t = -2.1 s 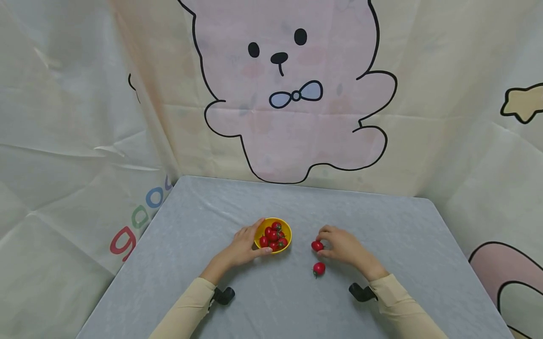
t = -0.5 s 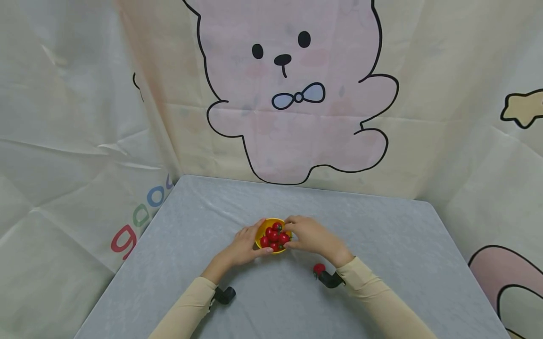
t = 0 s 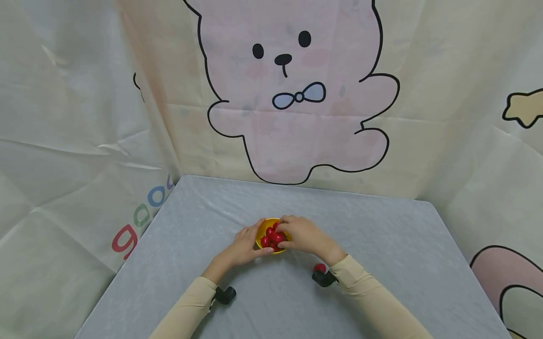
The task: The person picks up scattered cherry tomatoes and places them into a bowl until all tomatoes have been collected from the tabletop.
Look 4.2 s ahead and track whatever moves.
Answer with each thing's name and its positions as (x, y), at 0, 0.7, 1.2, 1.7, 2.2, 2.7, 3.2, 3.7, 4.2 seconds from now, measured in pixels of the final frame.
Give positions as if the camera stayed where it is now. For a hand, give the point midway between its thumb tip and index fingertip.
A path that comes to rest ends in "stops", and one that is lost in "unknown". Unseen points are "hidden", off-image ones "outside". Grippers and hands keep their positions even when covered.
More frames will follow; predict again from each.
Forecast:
red cherry tomato: (278, 238) (273, 236) (266, 233) (270, 234) (275, 237) stops
right hand: (280, 243) (275, 240) (266, 237) (268, 238) (272, 244) (266, 246) (275, 248) (295, 252) (320, 264)

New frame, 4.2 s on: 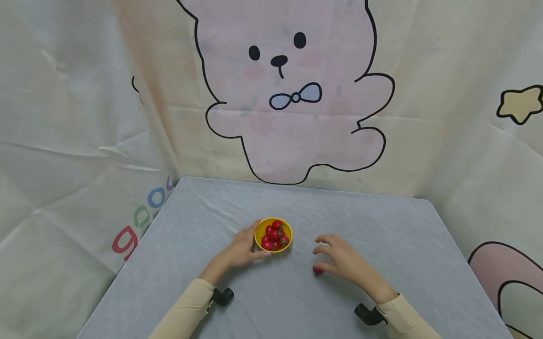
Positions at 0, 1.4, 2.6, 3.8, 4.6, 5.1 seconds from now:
red cherry tomato: (318, 269) (324, 268) (322, 263) (307, 248) (286, 234) (275, 231)
right hand: (318, 262) (324, 272) (328, 269) (309, 253) (289, 238) (277, 237)

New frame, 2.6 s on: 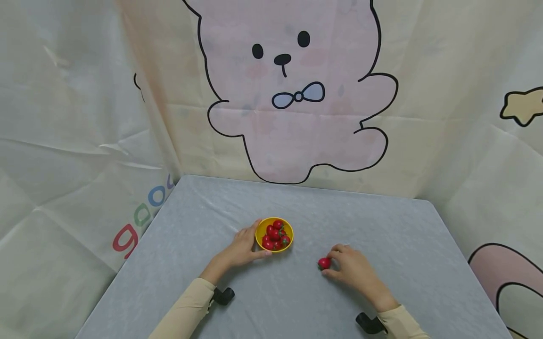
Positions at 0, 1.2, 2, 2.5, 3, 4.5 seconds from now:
red cherry tomato: (324, 264) (308, 248) (288, 233) (277, 231) (270, 231) (262, 231)
right hand: (330, 269) (311, 253) (290, 238) (278, 236) (269, 234) (286, 237)

